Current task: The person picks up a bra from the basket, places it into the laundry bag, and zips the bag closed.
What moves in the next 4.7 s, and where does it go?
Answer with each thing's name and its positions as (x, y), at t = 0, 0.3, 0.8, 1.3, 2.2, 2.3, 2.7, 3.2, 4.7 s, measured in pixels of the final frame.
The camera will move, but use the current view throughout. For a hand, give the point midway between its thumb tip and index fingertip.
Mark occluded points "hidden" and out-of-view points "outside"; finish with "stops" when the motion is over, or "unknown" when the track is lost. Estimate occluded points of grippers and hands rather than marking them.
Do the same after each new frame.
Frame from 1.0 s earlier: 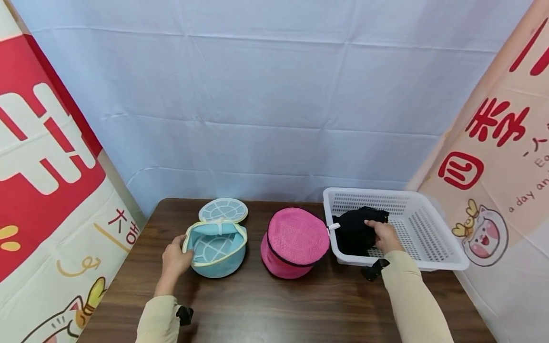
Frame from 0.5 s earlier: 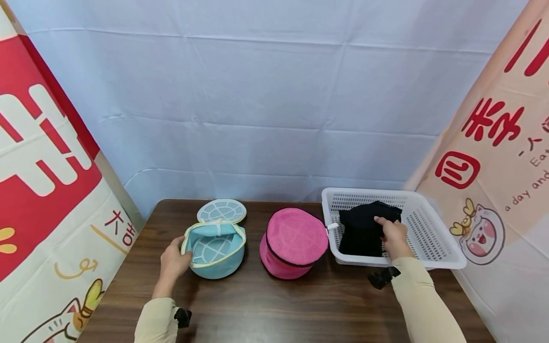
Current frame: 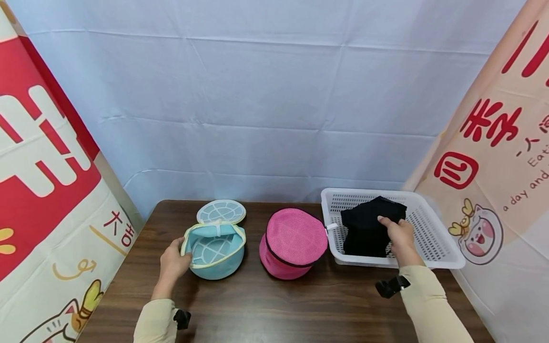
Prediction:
black bra: (369, 224) (371, 221) (370, 215) (364, 207) (341, 198) (338, 197) (319, 193) (293, 196) (232, 193)
left hand: (192, 245) (193, 246) (194, 248) (195, 248) (194, 251) (194, 250) (194, 250) (196, 254) (197, 257)
right hand: (398, 216) (393, 215) (391, 208) (383, 200) (360, 187) (356, 186) (337, 185) (313, 187) (250, 186)

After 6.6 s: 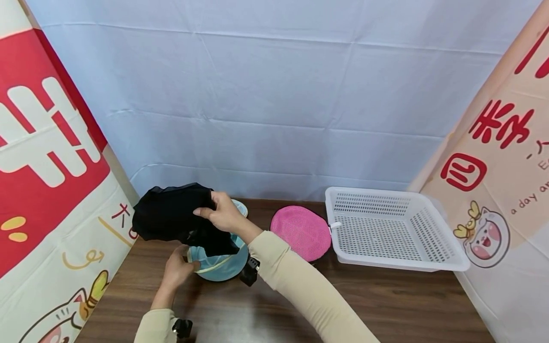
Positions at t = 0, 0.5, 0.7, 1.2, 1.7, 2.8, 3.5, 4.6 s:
black bra: (178, 215) (192, 225) (195, 230) (208, 234) (211, 243) (211, 250) (211, 251) (215, 254)
right hand: (201, 211) (216, 223) (224, 228) (235, 232) (238, 240) (226, 252) (223, 264) (230, 239)

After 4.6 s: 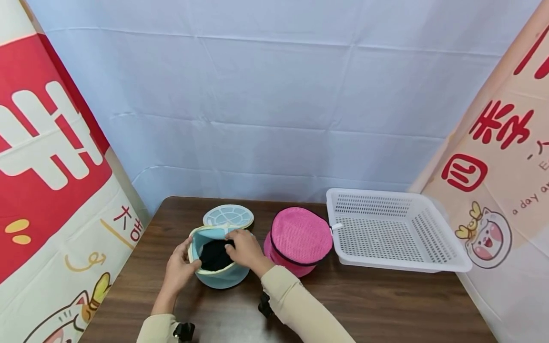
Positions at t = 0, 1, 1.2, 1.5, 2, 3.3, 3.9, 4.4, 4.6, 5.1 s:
right hand: (232, 241) (252, 229) (253, 231) (253, 224) (253, 216) (255, 212) (258, 215) (253, 214) (254, 214) (253, 222)

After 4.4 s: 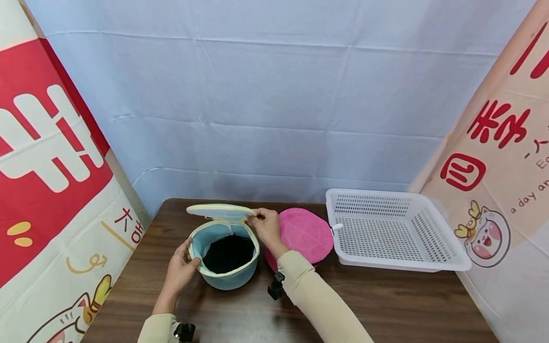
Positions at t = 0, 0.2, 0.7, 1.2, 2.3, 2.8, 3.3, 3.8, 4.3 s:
right hand: (253, 214) (254, 215) (254, 223) (258, 223) (255, 221) (254, 225) (247, 227) (252, 229) (257, 227)

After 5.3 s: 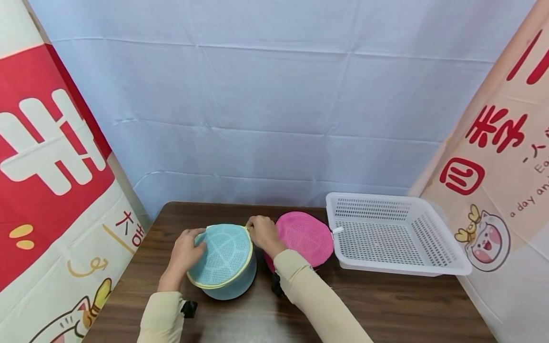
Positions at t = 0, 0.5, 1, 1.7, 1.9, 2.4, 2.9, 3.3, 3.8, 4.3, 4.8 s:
left hand: (211, 234) (227, 225) (233, 224) (239, 229) (238, 228) (234, 227) (225, 222) (220, 220) (212, 216) (207, 219) (202, 219)
right hand: (254, 227) (253, 227) (251, 227) (250, 227) (250, 227) (251, 228) (253, 230) (255, 231) (257, 233) (259, 236) (260, 238)

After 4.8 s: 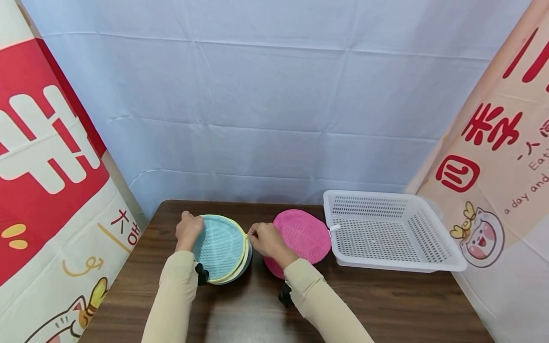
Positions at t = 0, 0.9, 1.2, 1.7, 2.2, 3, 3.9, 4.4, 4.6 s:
left hand: (199, 217) (202, 224) (208, 218) (237, 216) (248, 223) (244, 223) (228, 215) (220, 215) (216, 214)

